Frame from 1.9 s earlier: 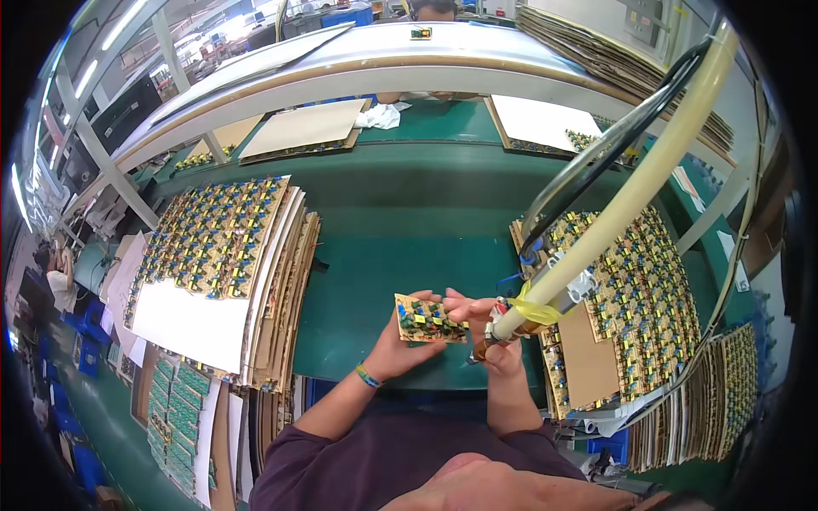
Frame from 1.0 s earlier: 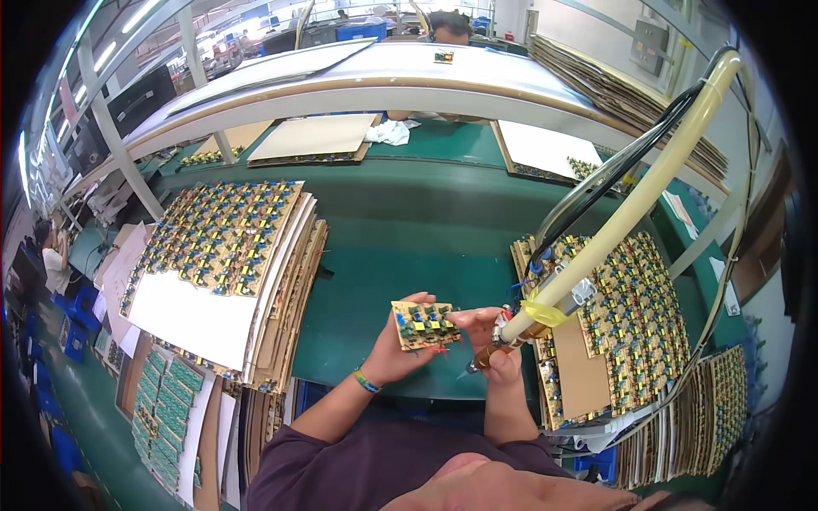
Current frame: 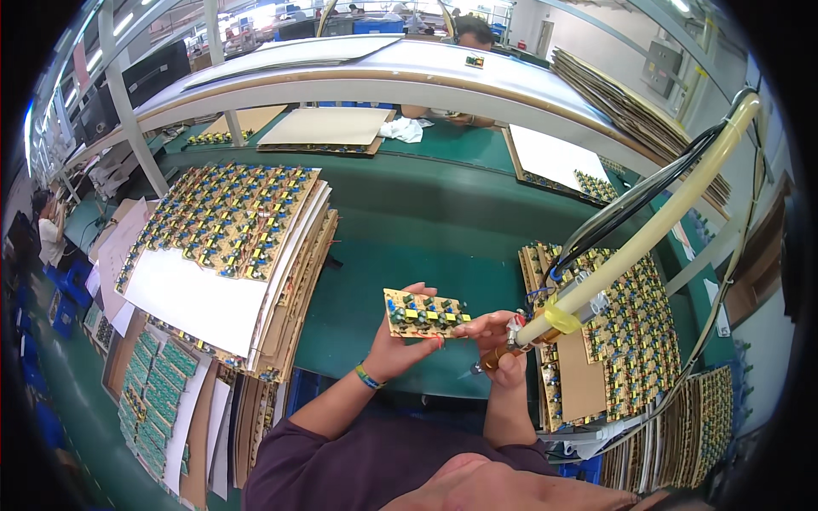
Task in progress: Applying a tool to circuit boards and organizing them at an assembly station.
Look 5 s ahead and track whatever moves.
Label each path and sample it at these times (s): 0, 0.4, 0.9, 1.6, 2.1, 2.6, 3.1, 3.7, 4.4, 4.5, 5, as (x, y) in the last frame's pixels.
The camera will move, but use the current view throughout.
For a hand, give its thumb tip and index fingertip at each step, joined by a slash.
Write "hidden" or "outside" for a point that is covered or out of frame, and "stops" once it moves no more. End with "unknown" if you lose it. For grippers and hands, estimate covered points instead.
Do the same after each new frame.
tan circuit board with yellow transformers and red wires: (426, 316) (397, 333) (398, 334) (413, 335) (413, 333) (413, 343) (415, 364) (423, 373) stops
gold glue dispenser with blue tip and hose: (511, 347) (530, 335) (551, 307) (546, 313) (546, 314) (542, 319) (526, 326) (513, 341) stops
left hand: (440, 342)/(422, 287) (407, 351)/(395, 310) (403, 344)/(391, 315) (417, 349)/(408, 316) (419, 347)/(410, 314) (416, 358)/(408, 321) (421, 377)/(412, 342) (426, 389)/(419, 351) stops
right hand: (506, 363)/(488, 317) (517, 348)/(509, 304) (532, 312)/(535, 283) (536, 319)/(541, 294) (535, 320)/(541, 294) (530, 324)/(537, 292) (519, 329)/(516, 286) (502, 348)/(496, 308) (500, 345)/(503, 300) (500, 346)/(502, 304) (499, 347)/(499, 311)

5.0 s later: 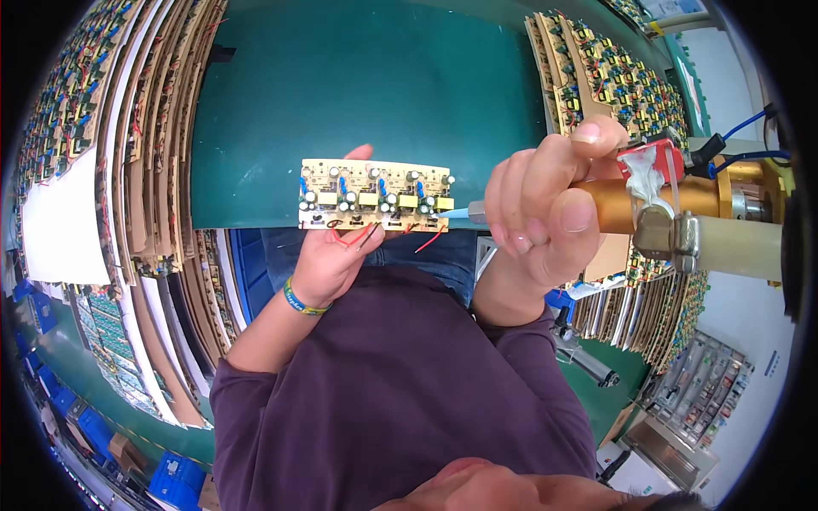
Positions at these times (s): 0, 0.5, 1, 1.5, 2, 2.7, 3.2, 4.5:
tan circuit board with yellow transformers and red wires: (374, 195) (378, 202) (378, 204) (379, 204) (390, 207) stops
gold glue dispenser with blue tip and hose: (626, 204) (635, 192) (634, 180) (630, 182) (626, 188) (624, 193) (620, 211) (621, 212)
left hand: (387, 229)/(363, 154) (392, 226)/(365, 154) (390, 231)/(367, 157) (390, 234)/(365, 158) (397, 236)/(384, 160) (398, 238)/(388, 160) (399, 234)/(380, 157) (404, 235)/(387, 163)
right hand: (584, 203)/(581, 104) (609, 196)/(587, 67) (609, 177)/(581, 78) (600, 179)/(583, 95) (600, 189)/(572, 67) (590, 198)/(568, 84) (591, 235)/(567, 90) (587, 231)/(569, 88)

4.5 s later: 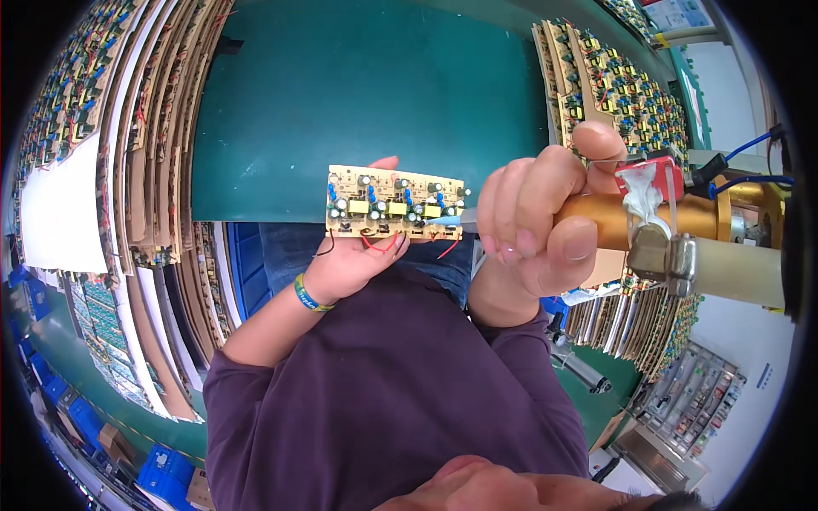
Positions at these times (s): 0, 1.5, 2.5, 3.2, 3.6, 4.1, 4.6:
tan circuit board with yellow transformers and red wires: (395, 203) (403, 207) (345, 139) (357, 142) (386, 187) (406, 215) (413, 221)
gold glue dispenser with blue tip and hose: (622, 221) (619, 208) (615, 100) (602, 93) (618, 141) (634, 198) (632, 224)
left hand: (404, 235)/(391, 163) (416, 237)/(406, 164) (349, 160)/(337, 104) (359, 170)/(351, 107) (387, 213)/(380, 149) (405, 242)/(406, 179) (410, 248)/(416, 182)
right hand: (589, 238)/(577, 99) (595, 239)/(569, 84) (590, 118)/(600, 64) (573, 109)/(581, 58) (573, 144)/(567, 76) (612, 208)/(578, 79) (601, 232)/(567, 121)

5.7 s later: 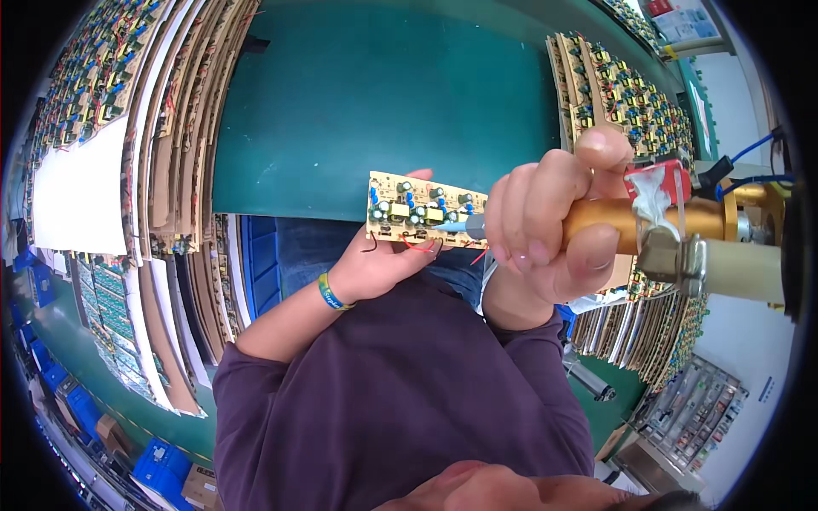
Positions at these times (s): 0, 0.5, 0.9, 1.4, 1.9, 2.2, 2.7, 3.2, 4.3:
tan circuit board with yellow transformers and red wires: (427, 211) (430, 213) (430, 213) (433, 216) (436, 217) (439, 216) (441, 217) (445, 222) (448, 220)
gold glue dispenser with blue tip and hose: (633, 226) (630, 226) (632, 224) (633, 218) (635, 219) (631, 227) (627, 226) (639, 204) (635, 214)
left hand: (435, 243)/(427, 173) (440, 250)/(430, 178) (441, 250)/(431, 178) (442, 253)/(438, 182) (444, 253)/(440, 182) (450, 254)/(443, 182) (454, 256)/(447, 184) stops
right hand: (621, 253)/(590, 111) (615, 257)/(579, 149) (621, 253)/(582, 128) (618, 251)/(576, 95) (628, 258)/(588, 79) (623, 270)/(583, 107) (618, 280)/(586, 142) (636, 244)/(595, 83) (641, 271)/(611, 98)

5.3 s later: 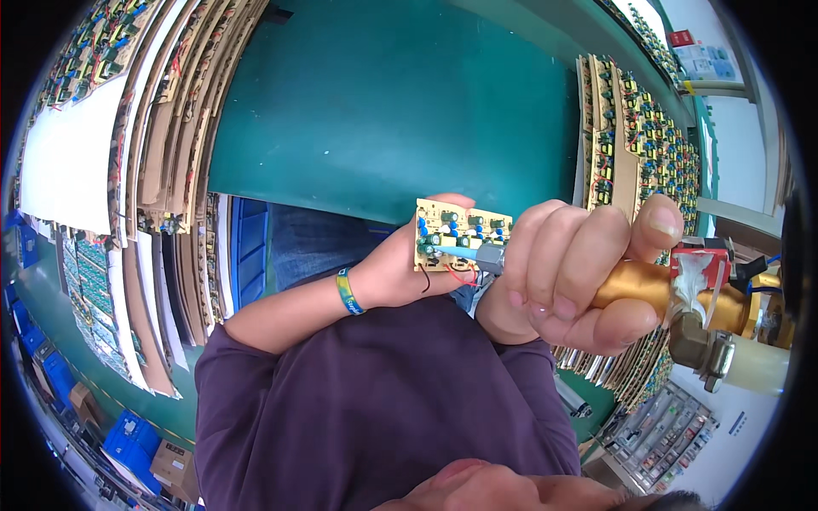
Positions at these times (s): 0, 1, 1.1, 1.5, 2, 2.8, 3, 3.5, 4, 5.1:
tan circuit board with yellow transformers and red wires: (463, 238) (30, 258) (23, 222) hidden (27, 179) hidden hidden hidden hidden hidden
gold glue dispenser with blue tip and hose: (665, 291) (664, 157) (664, 166) (667, 162) (654, 152) (664, 164) (652, 156) (643, 146) (637, 139) (653, 221)
left hand: (469, 280)/(474, 202) (22, 286)/(22, 247) unknown
right hand: (640, 350)/(665, 214) (652, 161)/(642, 98) (652, 166)/(649, 108) (661, 174)/(669, 123) (648, 154)/(654, 118) (650, 156)/(650, 110) (642, 148)/(645, 106) (637, 130)/(639, 94) (630, 119)/(637, 90) (629, 299)/(677, 296)

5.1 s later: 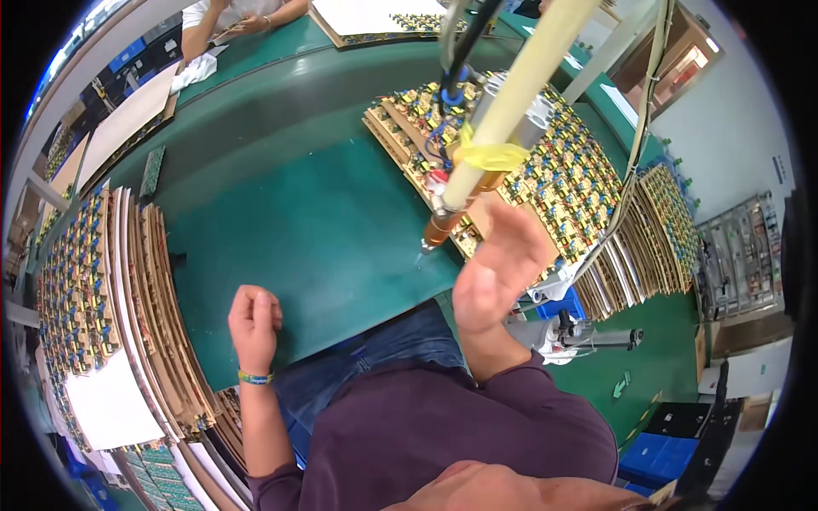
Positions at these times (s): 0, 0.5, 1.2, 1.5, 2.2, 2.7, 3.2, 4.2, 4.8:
circuit board with green solder side: (152, 170) (152, 170) (152, 170) (152, 170) (152, 170) (152, 170) (152, 170) (152, 170) (223, 155)
left hand: (262, 290)/(270, 304) (190, 184)/(177, 180) (214, 140)/(198, 136) (223, 138)/(213, 119) (240, 131)/(234, 116) (240, 125)/(236, 114) (253, 121)/(253, 109) (242, 138)/(242, 127) (229, 166)/(214, 147)
right hand: (478, 271)/(533, 218) (317, 147)/(346, 113) (244, 129)/(257, 106) (241, 128)/(243, 105) (245, 125)/(241, 109) (244, 125)/(243, 111) (257, 118)/(258, 107) (248, 141)/(248, 128) (265, 181)/(271, 156)

